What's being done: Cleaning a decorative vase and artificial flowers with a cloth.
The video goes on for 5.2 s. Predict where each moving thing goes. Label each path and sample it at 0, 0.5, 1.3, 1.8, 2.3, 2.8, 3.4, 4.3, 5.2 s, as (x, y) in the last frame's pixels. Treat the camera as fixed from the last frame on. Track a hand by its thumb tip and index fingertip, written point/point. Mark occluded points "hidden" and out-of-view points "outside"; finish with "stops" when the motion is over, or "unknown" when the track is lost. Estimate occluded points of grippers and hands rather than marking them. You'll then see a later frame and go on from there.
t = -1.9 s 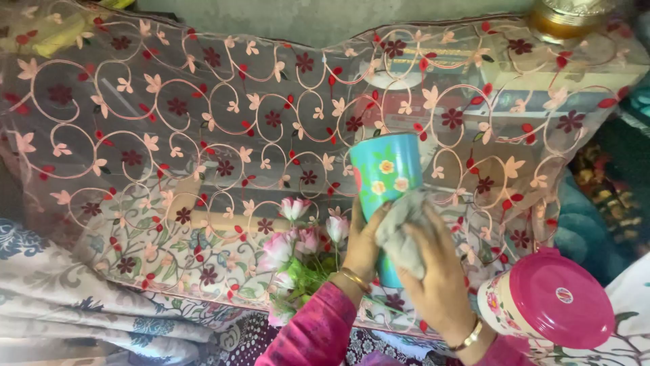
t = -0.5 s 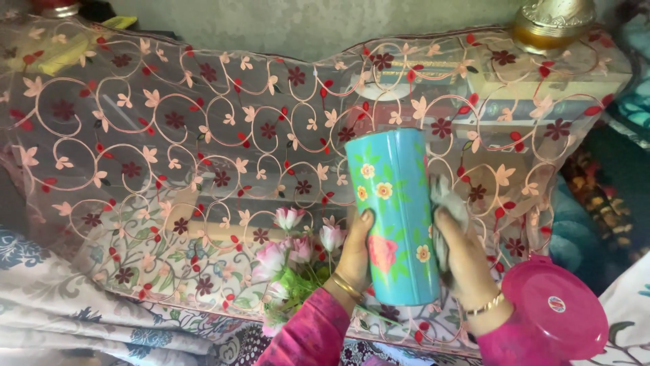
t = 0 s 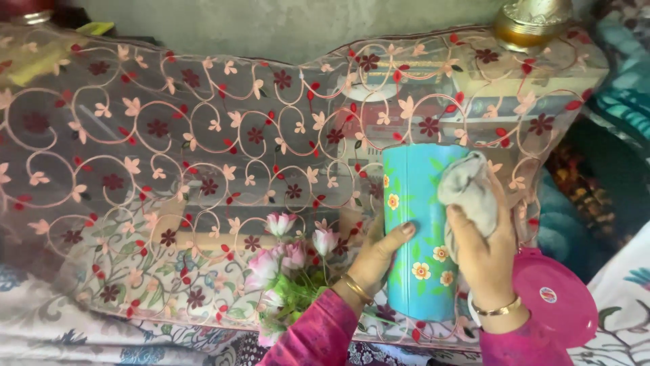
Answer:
blue floral vase: (424, 230) (449, 258) outside outside outside outside (534, 356) (515, 299) (495, 364)
grey cleaning cloth: (468, 195) (519, 249) outside outside outside outside outside outside outside
left hand: (410, 227)/(410, 202) (432, 243)/(456, 225) outside outside (504, 361)/(544, 351) outside/(551, 358) (514, 338)/(551, 332) (495, 320)/(498, 252) outside/(520, 310)
right hand: (446, 215)/(469, 181) (486, 250)/(531, 221) outside outside outside outside outside outside outside

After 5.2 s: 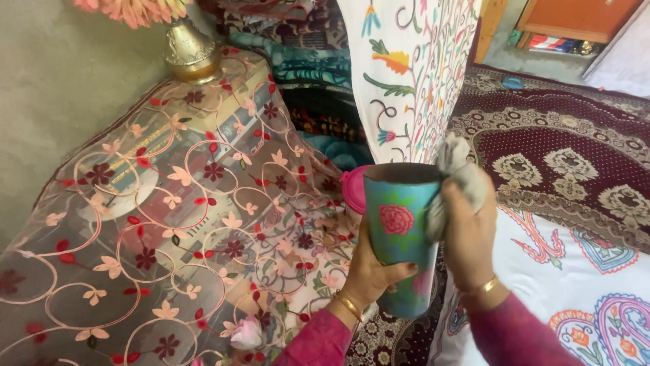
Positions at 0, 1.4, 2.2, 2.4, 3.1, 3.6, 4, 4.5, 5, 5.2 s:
blue floral vase: (403, 240) (393, 234) (364, 205) (375, 221) (368, 238) (364, 233) (352, 212) (361, 221) (367, 234) (342, 215)
grey cleaning cloth: (456, 183) (434, 204) (382, 253) (401, 217) (392, 195) (375, 208) (369, 240) (403, 219) (409, 187) (386, 239)
left hand: (414, 267)/(380, 204) (393, 236)/(378, 205) (364, 217)/(354, 192) (373, 225)/(361, 197) (360, 232)/(355, 200) (351, 224)/(345, 195) (341, 215)/(338, 191) (344, 217)/(340, 194) (357, 227)/(346, 193) (327, 211)/(317, 185)
right hand: (453, 179)/(440, 166) (420, 212)/(412, 181) (392, 269)/(390, 234) (391, 240)/(392, 208) (387, 216)/(392, 183) (364, 234)/(369, 201) (371, 262)/(371, 228) (399, 226)/(393, 204) (399, 195)/(404, 161) (384, 246)/(381, 217)

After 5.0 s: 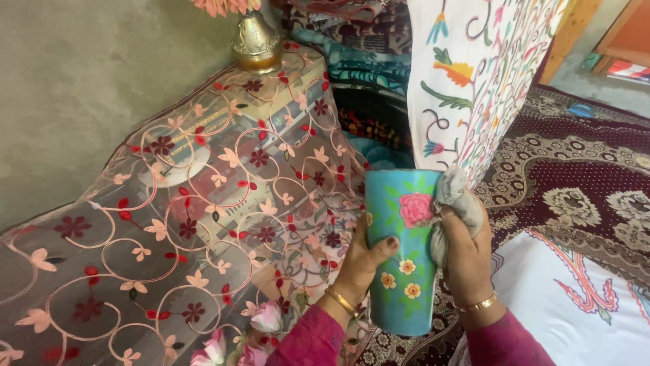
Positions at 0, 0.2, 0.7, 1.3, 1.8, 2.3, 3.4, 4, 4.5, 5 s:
blue floral vase: (403, 249) (380, 225) (386, 227) (397, 241) (405, 253) (402, 247) (410, 256) (411, 253) (411, 256) (398, 239)
grey cleaning cloth: (456, 208) (422, 257) (431, 253) (446, 242) (454, 206) (437, 224) (450, 226) (453, 215) (452, 220) (431, 240)
left hand: (395, 240)/(386, 204) (367, 219)/(358, 192) (377, 220)/(364, 188) (384, 228)/(374, 196) (403, 236)/(386, 199) (396, 229)/(382, 197) (411, 239)/(393, 202) (404, 231)/(384, 194) (400, 234)/(389, 202) (406, 230)/(379, 191)
right hand: (444, 215)/(453, 181) (419, 264)/(419, 234) (429, 257)/(423, 228) (440, 242)/(432, 219) (439, 214)/(456, 182) (422, 244)/(434, 205) (433, 246)/(446, 206) (440, 228)/(460, 190) (436, 235)/(448, 192) (421, 253)/(426, 213)

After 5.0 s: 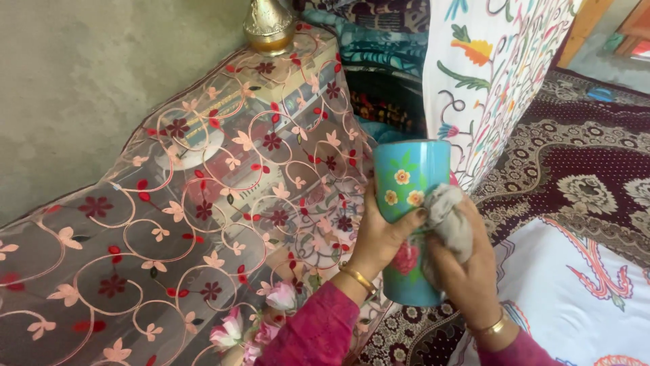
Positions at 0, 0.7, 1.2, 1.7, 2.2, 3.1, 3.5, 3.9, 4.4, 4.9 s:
blue floral vase: (412, 222) (411, 212) (408, 214) (417, 212) (425, 236) (409, 213) (423, 220) (442, 237) (407, 193) (409, 184)
grey cleaning cloth: (447, 224) (440, 216) (438, 227) (466, 224) (463, 196) (446, 257) (478, 228) (502, 205) (468, 243) (443, 228)
left hand: (422, 213)/(393, 173) (413, 204)/(389, 166) (408, 203)/(394, 171) (409, 202)/(394, 175) (422, 219)/(409, 183) (393, 199)/(392, 172) (396, 205)/(409, 176) (415, 215)/(423, 183) (385, 185)/(380, 157) (393, 178)/(376, 151)
right hand: (437, 236)/(443, 196) (438, 237)/(447, 193) (430, 244)/(446, 207) (461, 221)/(452, 201) (445, 221)/(463, 184) (434, 269)/(450, 226) (479, 224)/(474, 196) (495, 201)/(471, 191) (454, 251)/(453, 215) (433, 250)/(455, 207)

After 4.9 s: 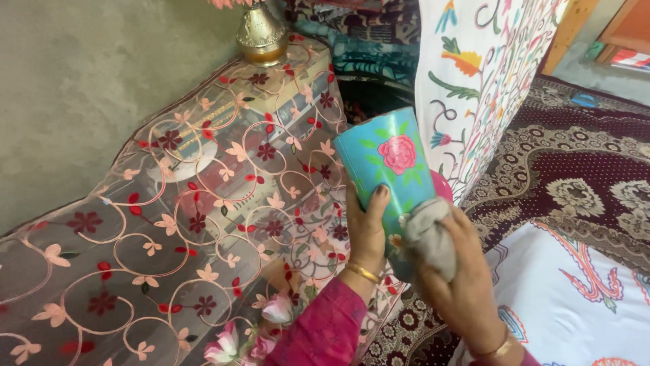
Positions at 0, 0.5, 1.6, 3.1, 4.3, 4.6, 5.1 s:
blue floral vase: (396, 193) (404, 201) (387, 202) (359, 199) (360, 187) stops
grey cleaning cloth: (431, 236) (405, 234) (431, 221) (383, 222) (322, 278) (319, 296) (390, 281)
bunch of pink artificial flowers: (256, 333) (256, 333) (256, 333) (256, 333) (256, 333) (256, 333) (316, 234)
left hand: (380, 188)/(363, 160) (397, 200)/(374, 175) (383, 204)/(364, 181) (360, 224)/(333, 195) (293, 283)/(262, 265) (285, 295)/(261, 278) (367, 304)/(350, 297)
right hand: (422, 258)/(441, 215) (405, 254)/(424, 216) (423, 227)/(420, 209) (374, 222)/(376, 209) (323, 290)/(322, 261) (331, 309)/(308, 292) (355, 272)/(352, 255)

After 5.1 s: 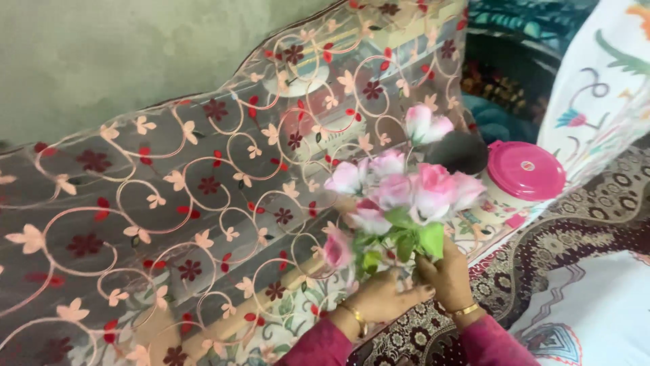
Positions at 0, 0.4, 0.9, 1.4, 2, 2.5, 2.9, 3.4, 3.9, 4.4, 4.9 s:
grey cleaning cloth: (456, 279) (559, 294) outside outside outside outside outside outside outside outside outside
bunch of pink artificial flowers: (401, 203) (531, 200) outside outside outside outside outside outside outside outside outside
left hand: (430, 294)/(409, 280) (506, 256)/(486, 226) (566, 257)/(556, 257) (634, 258)/(638, 254) (645, 241)/outside outside (644, 277)/(649, 279) outside outside outside outside
right hand: (420, 257)/(422, 239) (470, 271)/(487, 250) outside outside outside outside outside outside outside outside outside

